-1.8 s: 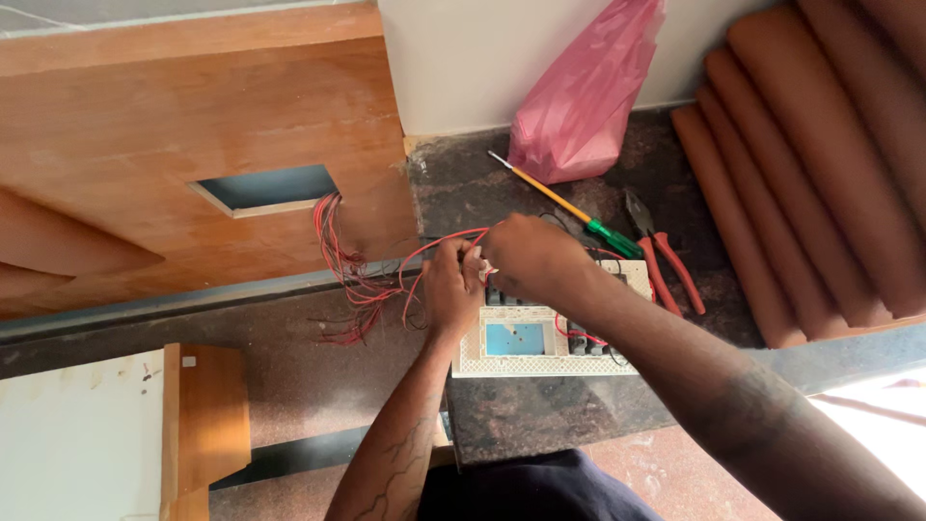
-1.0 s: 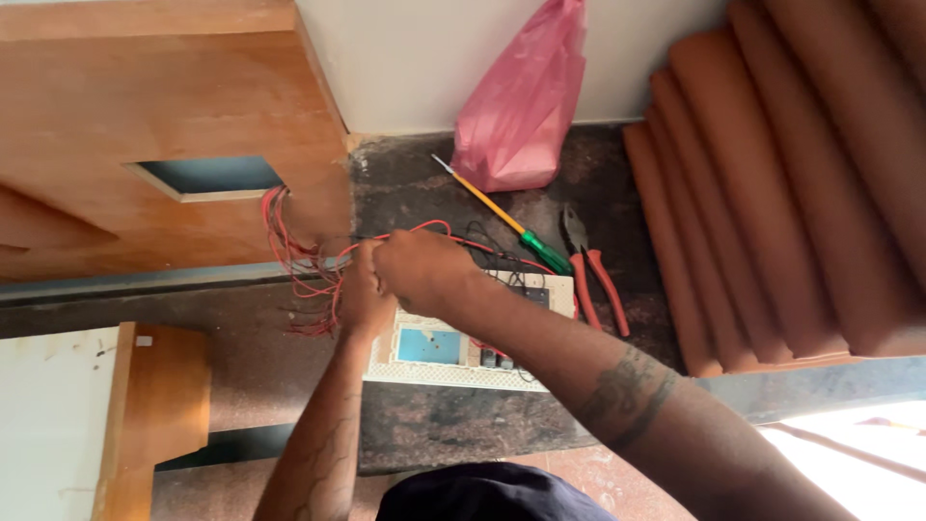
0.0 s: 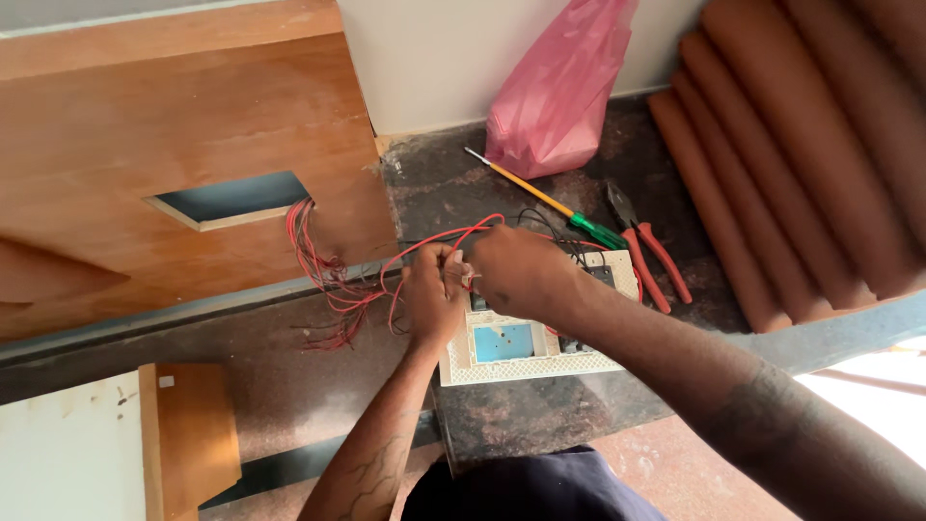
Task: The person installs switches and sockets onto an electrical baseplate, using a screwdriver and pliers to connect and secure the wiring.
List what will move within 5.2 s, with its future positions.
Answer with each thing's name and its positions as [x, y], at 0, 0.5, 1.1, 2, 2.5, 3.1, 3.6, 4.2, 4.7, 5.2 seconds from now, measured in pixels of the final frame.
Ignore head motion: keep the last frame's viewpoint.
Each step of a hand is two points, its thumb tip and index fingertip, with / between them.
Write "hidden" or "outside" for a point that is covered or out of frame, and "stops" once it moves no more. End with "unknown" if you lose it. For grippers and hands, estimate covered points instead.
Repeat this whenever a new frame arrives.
small yellow tester screwdriver: hidden hidden hidden hidden hidden hidden hidden [483, 286] [509, 276] [526, 279]
looped red wire: [489, 219] [492, 221] [496, 224] [495, 215] [494, 212] [495, 215] [491, 218] [489, 215] [484, 212] [472, 206]
left hand: [459, 252]/[454, 259] [463, 255]/[456, 257] [457, 264]/[456, 261] [458, 255]/[453, 263] [458, 252]/[456, 263] [459, 254]/[457, 261] [455, 255]/[455, 265] [459, 254]/[455, 263] [449, 251]/[449, 259] [432, 243]/[445, 253]
right hand: [492, 284]/[490, 277] [489, 279]/[494, 270] [489, 289]/[473, 291] [491, 292]/[473, 287] [483, 287]/[488, 283] [507, 286]/[516, 283] [488, 288]/[496, 283] [483, 296]/[496, 275] [499, 283]/[506, 264] [516, 285]/[533, 269]

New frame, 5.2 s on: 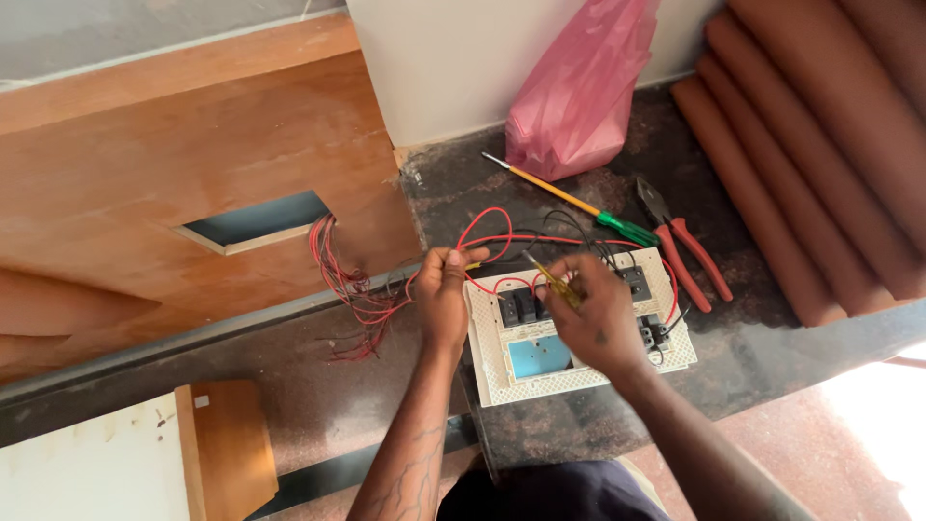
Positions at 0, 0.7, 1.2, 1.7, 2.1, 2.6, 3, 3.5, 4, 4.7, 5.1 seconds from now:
white switchboard baseplate: [567, 344] [589, 321] [586, 322] [572, 334] [580, 335] [582, 338] [590, 338] stops
small yellow tester screwdriver: [554, 282] [525, 259] [524, 258] [549, 257] [553, 260] [552, 262] [600, 236] [660, 200] [645, 158] [607, 179] [675, 143]
pink plastic bag: [576, 104] [576, 104] [576, 104] [576, 104] [576, 104] [576, 104] [576, 104] [576, 104] [576, 104] [613, 100] [588, 119]
looped red wire: [495, 210] [497, 189] [479, 191] [458, 221] [478, 187] [495, 192] [510, 201] [538, 160] stops
left hand: [454, 249]/[468, 258] [445, 232]/[456, 239] [428, 235]/[441, 243] [379, 231]/[394, 236] [415, 211]/[435, 215] [430, 195]/[448, 198] [450, 187]/[453, 205] [410, 181]/[409, 191] [513, 129]/[491, 104] [627, 75]/[610, 53] [582, 115]/[586, 110]
right hand: [543, 289]/[560, 272] [515, 280]/[525, 276] [517, 281]/[524, 278] [533, 275]/[541, 281] [535, 276]/[543, 282] [530, 280]/[540, 281] [562, 261]/[572, 254] [640, 217]/[639, 194] [641, 192]/[635, 169] [605, 203]/[595, 196] [637, 113]/[654, 57]

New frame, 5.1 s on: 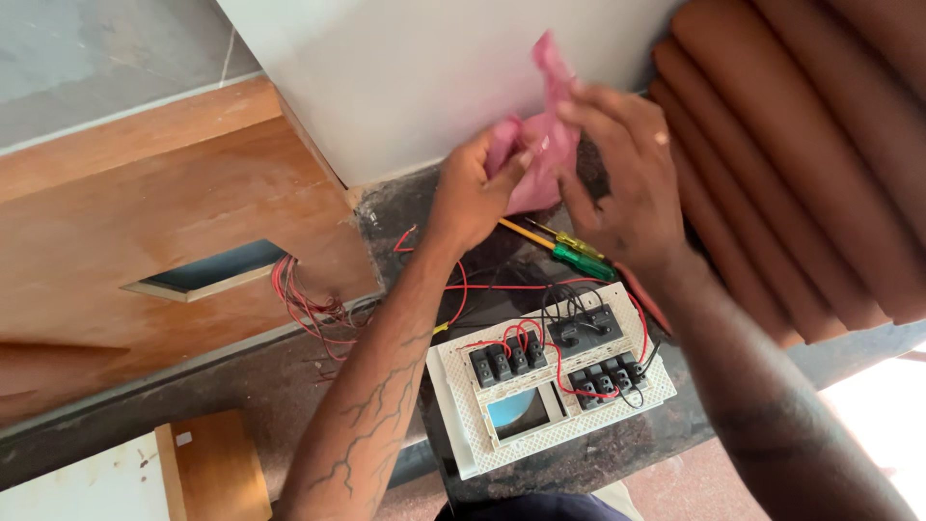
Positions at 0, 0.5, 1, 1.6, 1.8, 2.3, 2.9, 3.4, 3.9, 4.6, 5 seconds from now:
pink plastic bag: [538, 156] [529, 165] [521, 162] [524, 180] [524, 220] [518, 228] [522, 215] [498, 210] [521, 194] stops
red and white cardboard box: hidden hidden hidden [525, 196] [530, 233] [513, 242] [522, 243] [562, 195] [516, 281] [544, 311] [482, 322]
left hand: [526, 161]/[531, 154] [504, 175]/[516, 145] [518, 215]/[492, 144] [517, 239]/[472, 161] [516, 269]/[491, 192] [498, 294]/[471, 228] [511, 272]/[474, 210] [529, 251]/[471, 198] [548, 313]/[477, 234] [551, 358]/[501, 244] [435, 261]/[486, 252]
right hand: [570, 173]/[578, 122] [572, 210]/[559, 196] [542, 218]/[524, 203] [521, 221]/[542, 175] [555, 252]/[546, 196] [521, 275]/[518, 234] [525, 259]/[529, 233] [592, 173]/[575, 172] [529, 299]/[539, 254] [567, 288]/[554, 273] [566, 280]/[523, 264]

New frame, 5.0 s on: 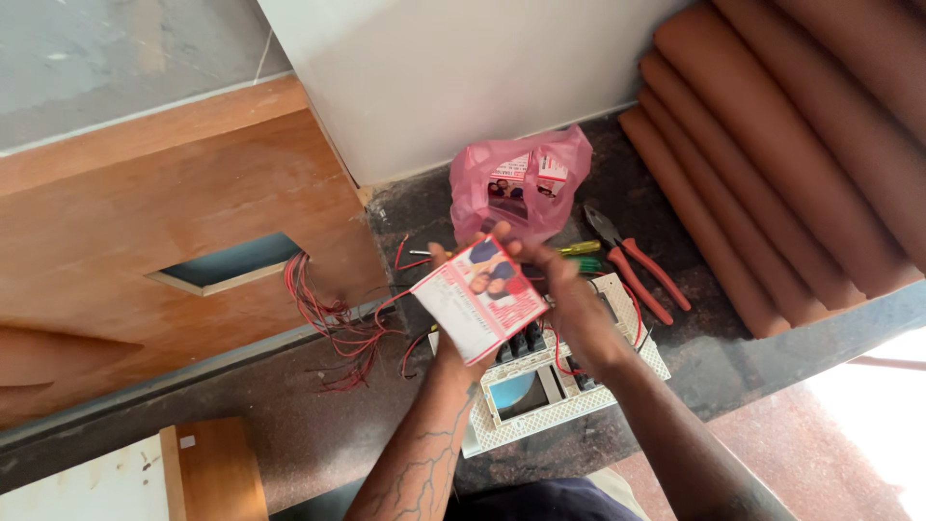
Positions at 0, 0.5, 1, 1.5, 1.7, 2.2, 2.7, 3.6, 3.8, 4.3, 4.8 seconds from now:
small yellow tester screwdriver: [576, 249] [576, 249] [576, 249] [573, 247] [554, 252] [577, 222] [566, 312] [548, 320] [534, 306] [531, 309] [549, 329]
red and white cardboard box: [480, 297] [503, 266] [629, 195] [607, 172] stops
black and white modular switch: hidden hidden [509, 274] [504, 261] [486, 249] [496, 272] [509, 265] [502, 264] [503, 261] [500, 261] [505, 251]
black and white modular switch: hidden hidden [481, 267] [486, 256] [502, 236] stops
left hand: [436, 247]/[483, 238] [454, 238]/[495, 233] [464, 251]/[488, 249] [509, 258]/[499, 242] [506, 256]/[494, 233] [482, 255]/[491, 255] [498, 264]/[501, 241] [507, 259]/[507, 240] [508, 256]/[512, 244] [512, 257]/[515, 252] [516, 254]/[506, 227]
right hand: [558, 257]/[518, 249] [509, 291]/[535, 218] [674, 185]/[642, 183] [591, 251]/[592, 234] [557, 260]/[559, 233] [572, 240]/[572, 226] [534, 300]/[537, 281] [530, 318]/[528, 303] [534, 312]/[528, 305] [536, 314]/[530, 305] [539, 309]/[543, 293]

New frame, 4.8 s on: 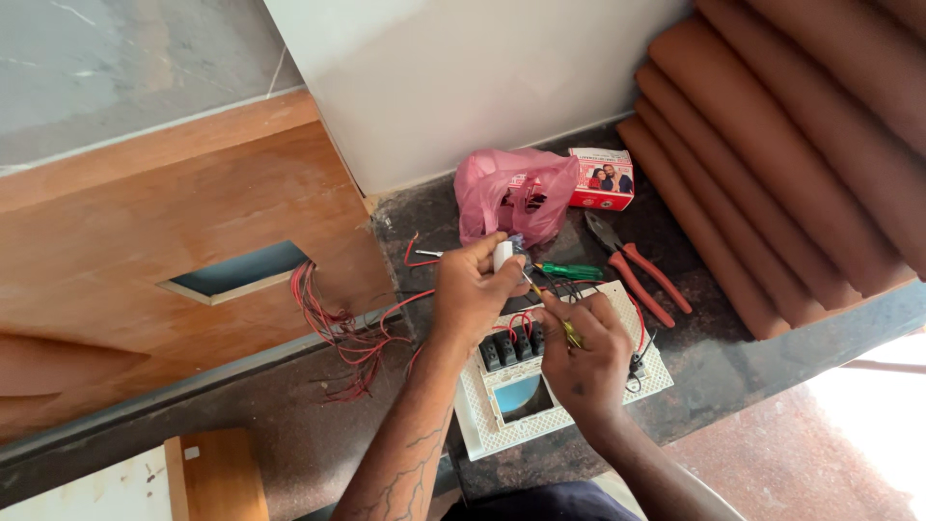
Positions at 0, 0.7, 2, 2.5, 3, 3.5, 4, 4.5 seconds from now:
small yellow tester screwdriver: [556, 316] [561, 292] [645, 177] [598, 248] [583, 253] [618, 248] [545, 274] [579, 299]
black and white modular switch: [508, 256] [517, 261] [628, 299] [553, 273] [534, 280] [481, 274] [508, 273] [491, 267]
clear plastic wrapper: hidden hidden hidden [564, 270] [548, 270] [471, 266] [527, 257] [534, 271]
left hand: [519, 258]/[509, 233] [521, 266]/[527, 250] [623, 309]/[624, 289] [545, 264]/[551, 249] [555, 293]/[548, 280] [467, 279]/[482, 258] [510, 289]/[503, 260] [475, 271]/[486, 264]
right hand: [542, 311]/[546, 295] [543, 278]/[547, 267] [644, 188]/[628, 192] [576, 252]/[572, 268] [556, 260]/[553, 281] [586, 255]/[588, 233] [515, 278]/[521, 265] [557, 270]/[554, 274]

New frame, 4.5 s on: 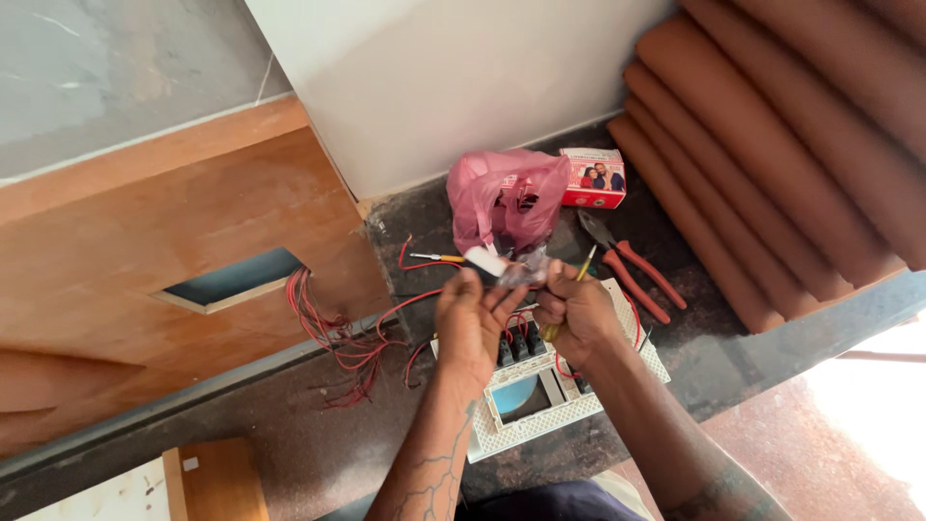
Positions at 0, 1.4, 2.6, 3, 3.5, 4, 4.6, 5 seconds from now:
small yellow tester screwdriver: [570, 295] [614, 311] [681, 300] [604, 348] [608, 358] [595, 365] [607, 362] [566, 367]
black and white modular switch: [485, 266] [532, 287] [568, 300] [565, 271] [576, 280] [545, 294] [559, 288] [519, 289]
left hand: [468, 271]/[479, 264] [527, 304]/[523, 282] [544, 291]/[560, 287] [570, 282]/[570, 260] [530, 339]/[541, 309] [485, 467]/[546, 405] [366, 336]/[378, 308] [475, 327]/[471, 296]
right hand: [549, 267]/[547, 271] [602, 245]/[574, 243] [790, 237]/[763, 231] [603, 252]/[588, 278] [583, 279]/[576, 286] [553, 299]/[551, 306] [551, 305]/[552, 300] [515, 303]/[518, 301]

